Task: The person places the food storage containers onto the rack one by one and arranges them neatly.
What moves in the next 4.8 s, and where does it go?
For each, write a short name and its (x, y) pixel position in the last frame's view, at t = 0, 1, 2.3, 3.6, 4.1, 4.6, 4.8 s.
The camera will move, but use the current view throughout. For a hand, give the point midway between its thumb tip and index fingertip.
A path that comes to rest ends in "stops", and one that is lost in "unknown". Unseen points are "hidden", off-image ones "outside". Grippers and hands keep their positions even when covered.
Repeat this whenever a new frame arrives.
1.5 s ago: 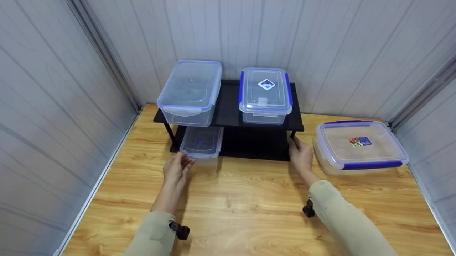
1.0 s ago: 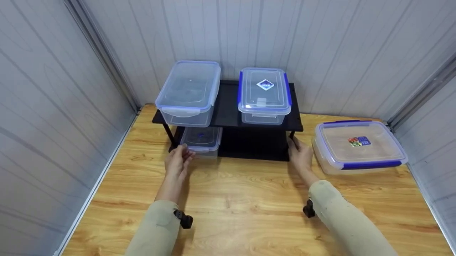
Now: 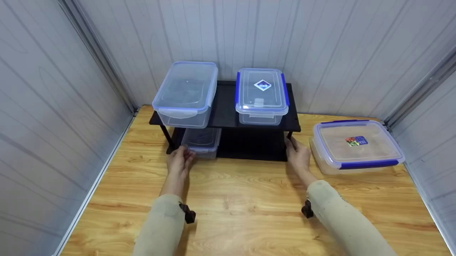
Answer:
left hand: (183, 146) (184, 142) (162, 140) (162, 130) stops
right hand: (284, 137) (285, 137) (287, 136) (303, 155) (310, 159) (320, 161) (325, 162)

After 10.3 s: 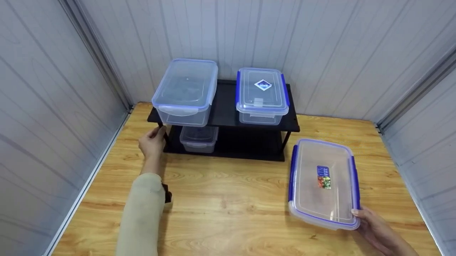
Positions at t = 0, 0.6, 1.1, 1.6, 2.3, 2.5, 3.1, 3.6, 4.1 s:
large clear container with blue clips and colorful label: (323, 183) (302, 188) (279, 186) (267, 175) (258, 159) (257, 157) (253, 149) (253, 144) (253, 142)
right hand: (347, 206) (327, 210) (305, 203) (291, 191) (280, 176) (278, 174) (274, 161) (273, 153) (273, 147)

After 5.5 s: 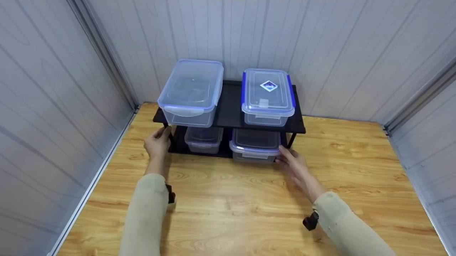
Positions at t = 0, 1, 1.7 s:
right hand: (279, 146) (278, 149) (289, 153)

